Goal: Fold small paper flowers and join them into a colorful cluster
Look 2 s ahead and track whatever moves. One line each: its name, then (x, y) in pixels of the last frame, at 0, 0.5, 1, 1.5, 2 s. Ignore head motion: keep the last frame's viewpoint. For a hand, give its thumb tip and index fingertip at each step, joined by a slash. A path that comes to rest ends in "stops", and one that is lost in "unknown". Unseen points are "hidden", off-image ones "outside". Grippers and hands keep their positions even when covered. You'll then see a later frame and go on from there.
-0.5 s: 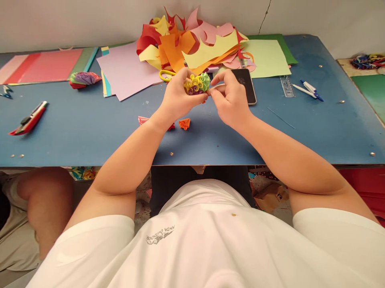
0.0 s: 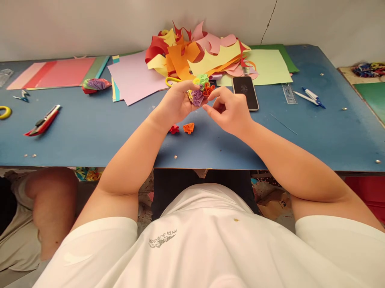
multicolored paper flower cluster: (200, 90) (202, 87) (203, 95) (204, 96) (205, 99)
left hand: (204, 84)/(198, 83) (205, 90)/(200, 80) (205, 92)/(201, 76) (208, 94)/(206, 80) (208, 98)/(203, 85)
right hand: (199, 107)/(205, 103) (208, 100)/(206, 93) (210, 98)/(203, 93) (202, 99)/(209, 95) (210, 97)/(204, 99)

